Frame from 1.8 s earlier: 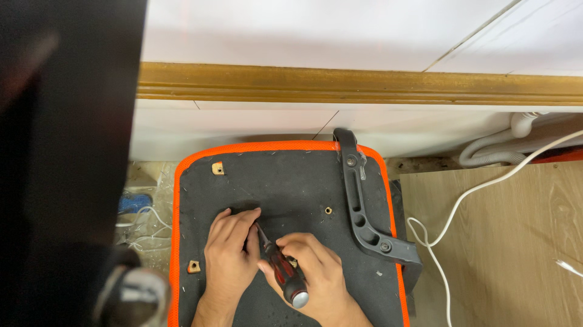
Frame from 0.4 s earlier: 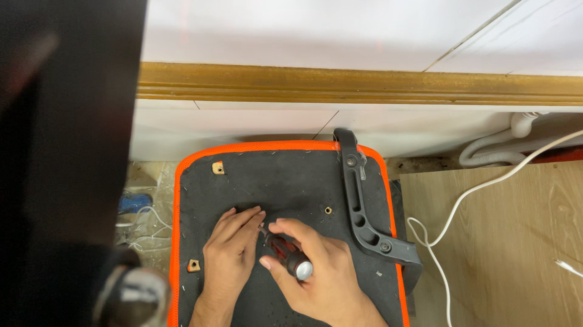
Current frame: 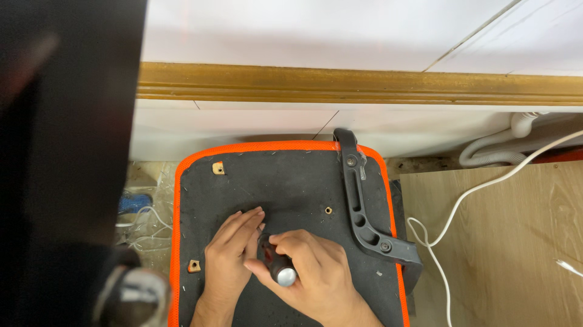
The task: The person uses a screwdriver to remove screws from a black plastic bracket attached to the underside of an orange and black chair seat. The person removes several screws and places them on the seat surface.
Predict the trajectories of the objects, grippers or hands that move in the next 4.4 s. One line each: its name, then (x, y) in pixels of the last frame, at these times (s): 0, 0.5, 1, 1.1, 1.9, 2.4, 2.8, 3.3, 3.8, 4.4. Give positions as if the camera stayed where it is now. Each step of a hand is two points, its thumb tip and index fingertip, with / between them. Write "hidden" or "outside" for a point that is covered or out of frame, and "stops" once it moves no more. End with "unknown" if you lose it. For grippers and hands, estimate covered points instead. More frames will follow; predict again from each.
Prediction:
red and black screwdriver: (277, 261) (280, 251) (274, 252) (274, 255) (268, 248) (275, 254) (266, 250) (273, 264) (277, 259) (281, 253)
right hand: (249, 264)/(275, 241) (255, 258)/(279, 230) (249, 249)/(261, 224) (250, 248)/(257, 224) (257, 239)/(254, 216) (248, 246)/(255, 219) (258, 240)/(261, 221) (247, 249)/(261, 228) (250, 249)/(261, 227) (253, 251)/(262, 224)

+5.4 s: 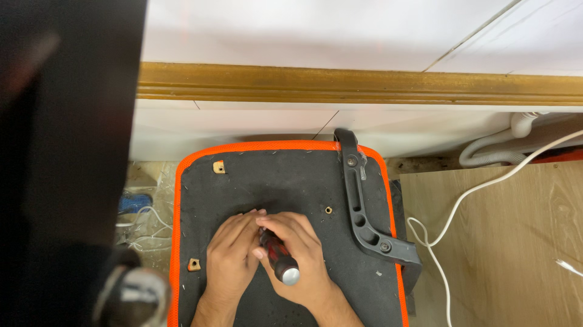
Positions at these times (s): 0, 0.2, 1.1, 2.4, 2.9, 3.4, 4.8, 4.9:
right hand: (253, 250)/(263, 224) (249, 247)/(262, 227) (258, 253)/(272, 228) (258, 249)/(265, 225) (252, 249)/(268, 229) (257, 245)/(266, 222) (255, 253)/(277, 233) (257, 252)/(276, 232)

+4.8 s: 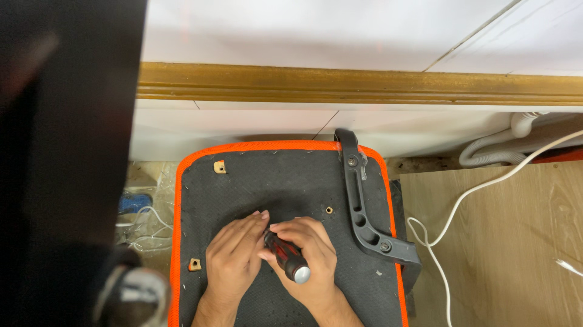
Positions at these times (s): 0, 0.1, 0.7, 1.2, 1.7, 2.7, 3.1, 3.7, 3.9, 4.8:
right hand: (256, 253)/(278, 233) (258, 252)/(277, 232) (259, 249)/(273, 227) (260, 245)/(268, 226) (260, 247)/(272, 226) (258, 249)/(271, 231) (258, 248)/(276, 233) (262, 244)/(276, 228) (265, 246)/(272, 226) (273, 246)/(272, 225)

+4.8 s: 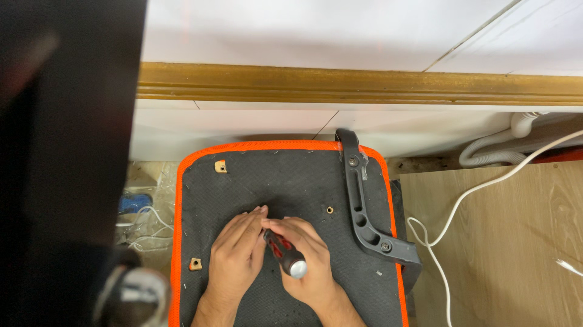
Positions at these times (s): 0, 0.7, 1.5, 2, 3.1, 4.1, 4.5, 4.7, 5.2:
red and black screwdriver: (284, 253) (288, 258) (289, 252) (290, 257) (327, 227) (442, 243) (454, 253) (447, 251) (450, 259)
left hand: (260, 231)/(262, 211) (265, 228)/(263, 211) (265, 227)/(265, 215) (266, 228)/(265, 219) (256, 219)/(255, 210) (255, 220)/(251, 214) stops
right hand: (273, 246)/(272, 225) (258, 248)/(273, 231) (263, 250)/(274, 226) (259, 255)/(280, 232) (316, 225)/(325, 215) (436, 243)/(438, 229) (497, 277)/(441, 251) (489, 277)/(434, 250) (506, 291)/(437, 257)

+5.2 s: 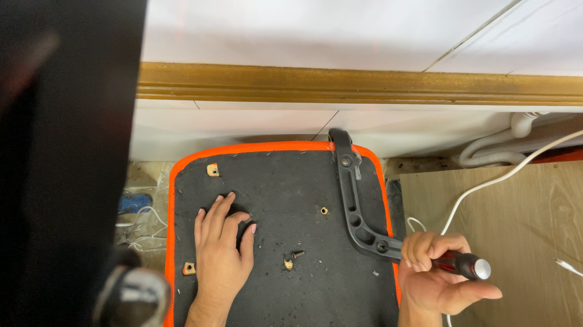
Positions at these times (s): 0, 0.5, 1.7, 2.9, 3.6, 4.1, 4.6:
red and black screwdriver: (446, 261) (440, 254) (438, 251) (444, 251) (442, 246) (438, 250) (438, 255)
right hand: (501, 292)/(433, 258) (495, 271)/(455, 253) (488, 253)/(430, 248) (494, 248)/(447, 248) (487, 269)/(457, 244) (489, 267)/(443, 243) (486, 273)/(444, 245)

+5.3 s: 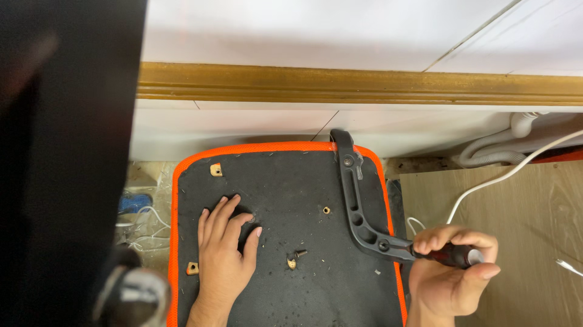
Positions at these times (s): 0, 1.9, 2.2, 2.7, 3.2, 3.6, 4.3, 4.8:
red and black screwdriver: (442, 253) (441, 262) stops
right hand: (498, 273)/(453, 247) (503, 294)/(452, 262) (500, 288)/(459, 255) (505, 292)/(453, 260) (497, 296)/(457, 259) (491, 296)/(457, 263) (495, 301)/(453, 262) (489, 298)/(456, 260)

